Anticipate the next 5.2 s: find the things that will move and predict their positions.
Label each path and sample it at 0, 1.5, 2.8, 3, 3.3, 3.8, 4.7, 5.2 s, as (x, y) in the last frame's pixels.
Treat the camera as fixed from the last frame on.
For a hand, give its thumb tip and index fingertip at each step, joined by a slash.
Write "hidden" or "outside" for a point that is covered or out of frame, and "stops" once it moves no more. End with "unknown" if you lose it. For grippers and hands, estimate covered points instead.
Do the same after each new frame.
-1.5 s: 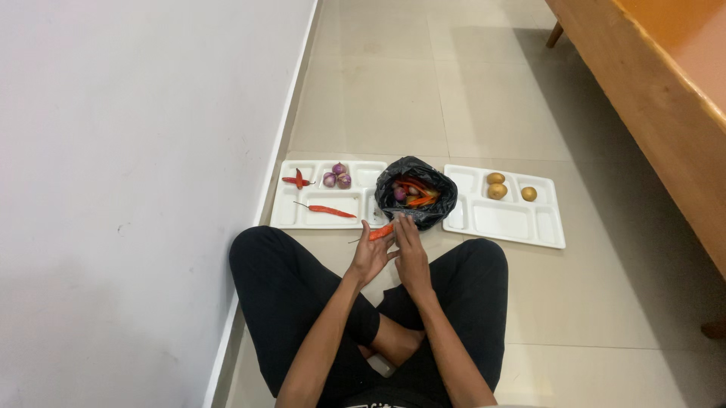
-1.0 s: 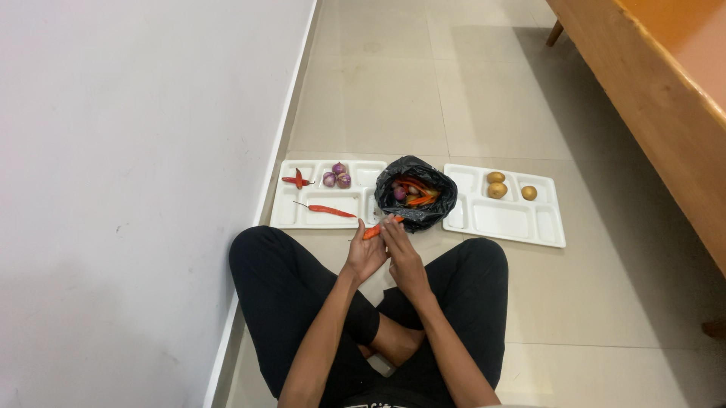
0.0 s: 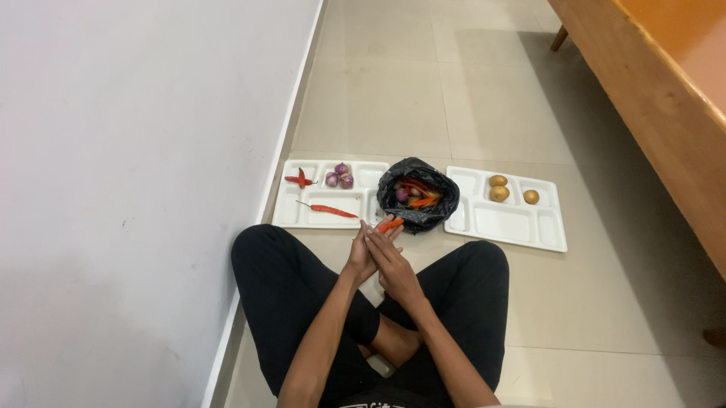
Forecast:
small grey wiping cloth: (373, 229) (381, 223) (402, 222) (412, 220) (381, 220) (389, 217) (386, 220) (408, 216)
right hand: (385, 263)/(366, 237) (385, 254)/(375, 227) (408, 248)/(406, 217) (419, 244)/(418, 216) (389, 251)/(378, 226) (400, 245)/(388, 222) (403, 254)/(384, 225) (421, 248)/(410, 214)

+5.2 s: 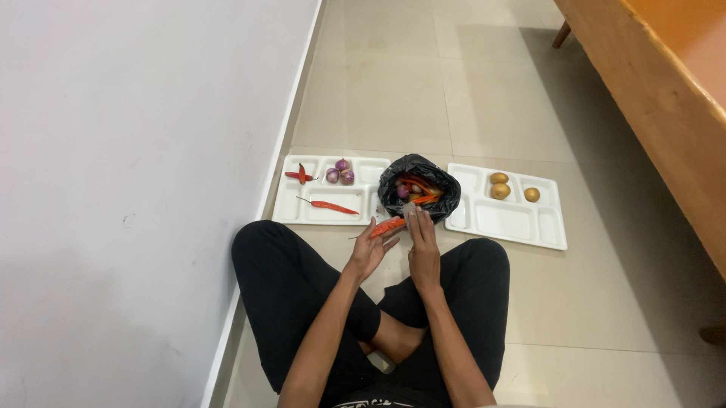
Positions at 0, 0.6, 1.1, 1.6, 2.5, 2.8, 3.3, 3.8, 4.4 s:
orange-red chili pepper: (389, 227) (383, 225) (377, 221) (377, 224) (384, 221) (379, 222) (383, 220) (379, 219) (371, 225)
small grey wiping cloth: (408, 213) (394, 213) (386, 209) (379, 209) (378, 210) (385, 209) (381, 211) (375, 213) (378, 208)
left hand: (373, 217)/(398, 219) (358, 214)/(392, 216) (352, 208)/(385, 211) (354, 212)/(385, 211) (361, 211)/(390, 211) (361, 211)/(388, 213) (366, 212)/(394, 210) (359, 209)/(387, 205) (356, 212)/(384, 210)
right hand: (421, 245)/(411, 211) (407, 241)/(393, 214) (402, 239)/(389, 209) (397, 244)/(381, 213) (393, 245)/(374, 217) (402, 241)/(384, 212) (396, 245)/(379, 216) (392, 246)/(370, 218) (394, 238)/(376, 210)

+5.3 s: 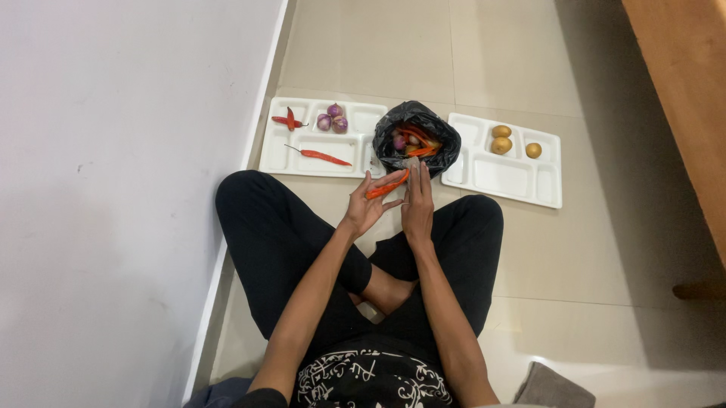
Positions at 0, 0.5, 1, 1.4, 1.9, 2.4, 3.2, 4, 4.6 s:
orange-red chili pepper: (389, 187) (382, 192) (387, 194) (399, 190) (392, 192) (388, 200) (400, 210) (405, 201) (382, 180)
small grey wiping cloth: (412, 167) (400, 167) (401, 169) (406, 169) (409, 165) (397, 169) (411, 168) (425, 178) (388, 169)
left hand: (368, 171)/(400, 171) (348, 169)/(392, 167) (362, 172)/(389, 173) (400, 196)/(395, 175) (354, 167)/(399, 183) (389, 196)/(391, 183) (356, 168)/(404, 183) (404, 213)/(410, 198) (349, 169)/(384, 162)
right hand: (410, 190)/(413, 164) (401, 200)/(399, 169) (402, 202)/(401, 171) (405, 198)/(407, 170) (408, 196)/(405, 168) (404, 194)/(394, 171) (415, 196)/(410, 168) (423, 184)/(431, 165) (395, 202)/(383, 173)

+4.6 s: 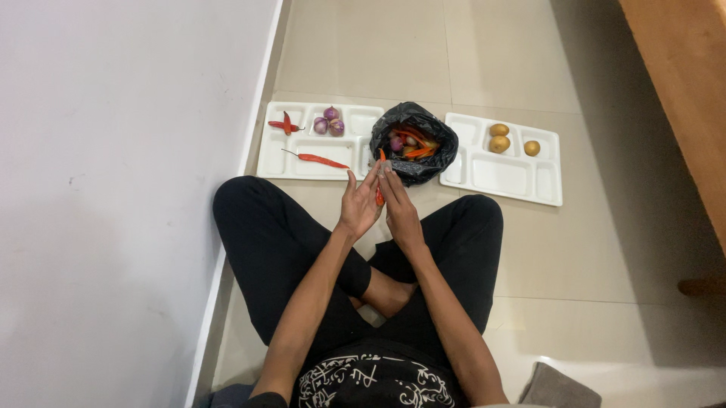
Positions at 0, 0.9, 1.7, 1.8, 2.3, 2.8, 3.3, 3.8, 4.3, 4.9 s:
orange-red chili pepper: (380, 180) (378, 179) (378, 188) (380, 190) (373, 189) (380, 195) (371, 187) (382, 195) (373, 187) (370, 179)
small grey wiping cloth: (386, 169) (378, 179) (382, 174) (385, 174) (382, 172) (395, 169) (380, 186) (397, 167) (371, 185) (371, 185)
left hand: (347, 170)/(381, 162) (340, 173)/(378, 166) (341, 173)/(381, 170) (348, 175)/(383, 171) (370, 179)/(377, 172) (384, 198)/(384, 171) (324, 169)/(366, 157) (342, 172)/(384, 164) (321, 173)/(367, 161) (315, 166)/(364, 152)
right hand: (394, 202)/(381, 173) (386, 213)/(372, 185) (390, 207)/(379, 179) (392, 206)/(382, 177) (391, 208)/(379, 177) (400, 201)/(391, 172) (383, 213)/(375, 186) (404, 201)/(394, 171) (383, 223)/(365, 193) (384, 221)/(365, 192)

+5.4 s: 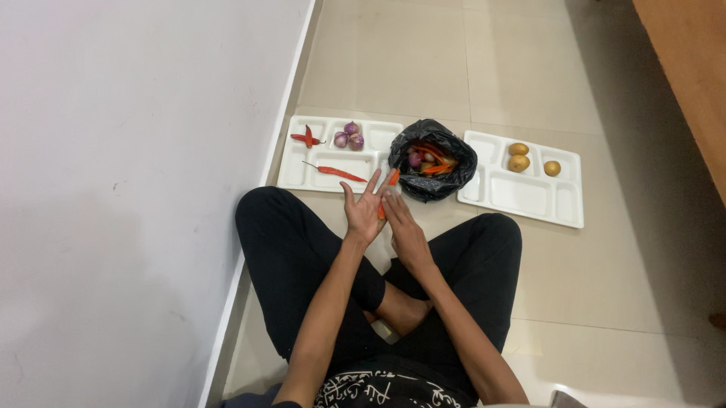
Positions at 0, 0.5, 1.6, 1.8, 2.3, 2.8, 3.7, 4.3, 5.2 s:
small grey wiping cloth: (391, 192) (396, 183) (396, 174) (397, 171) (377, 210) (378, 209) (390, 191) (408, 186) (393, 191)
left hand: (337, 181)/(382, 168) (344, 182)/(391, 173) (342, 185)/(380, 173) (344, 182)/(385, 172) (337, 182)/(378, 171) (341, 181)/(384, 171) (339, 182)/(382, 169) (393, 199)/(392, 178) (368, 182)/(383, 170)
right hand: (401, 228)/(383, 198) (407, 219)/(391, 187) (411, 208)/(396, 177) (413, 207)/(395, 174) (405, 243)/(375, 219) (397, 237)/(376, 216) (413, 225)/(390, 198) (425, 219)/(406, 190) (410, 225)/(391, 199)

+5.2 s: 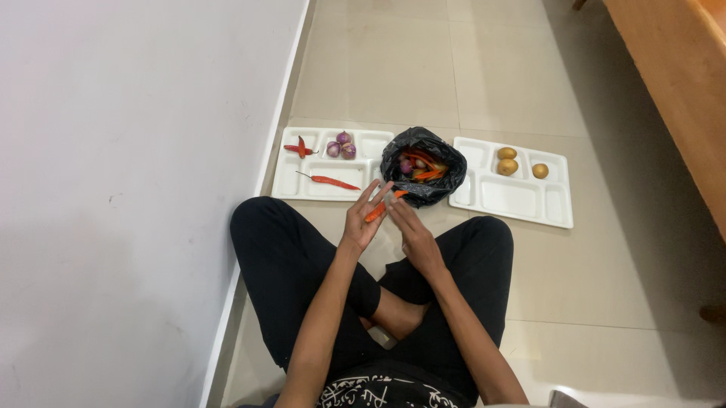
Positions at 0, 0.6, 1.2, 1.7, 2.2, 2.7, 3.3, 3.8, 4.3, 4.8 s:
orange-red chili pepper: (383, 206) (395, 211) (394, 203) (396, 214) (395, 216) (392, 209) (385, 206) (390, 205) (395, 213) (396, 218)
small grey wiping cloth: (390, 198) (412, 188) (380, 209) (415, 186) (413, 188) (394, 194) (392, 202) (382, 211) (393, 202) (406, 191)
left hand: (366, 190)/(380, 178) (400, 216)/(402, 193) (342, 188)/(387, 181) (353, 188)/(397, 186) (351, 190)/(392, 184) (348, 191)/(384, 181) (342, 190)/(377, 178) (346, 190)/(383, 180) (352, 190)/(391, 183) (353, 191)/(395, 185)
right hand: (408, 231)/(389, 206) (427, 218)/(411, 191) (406, 246)/(378, 218) (427, 222)/(415, 189) (425, 221)/(410, 192) (411, 230)/(391, 201) (411, 233)/(393, 208) (402, 241)/(378, 217) (412, 233)/(389, 207) (422, 224)/(404, 194)

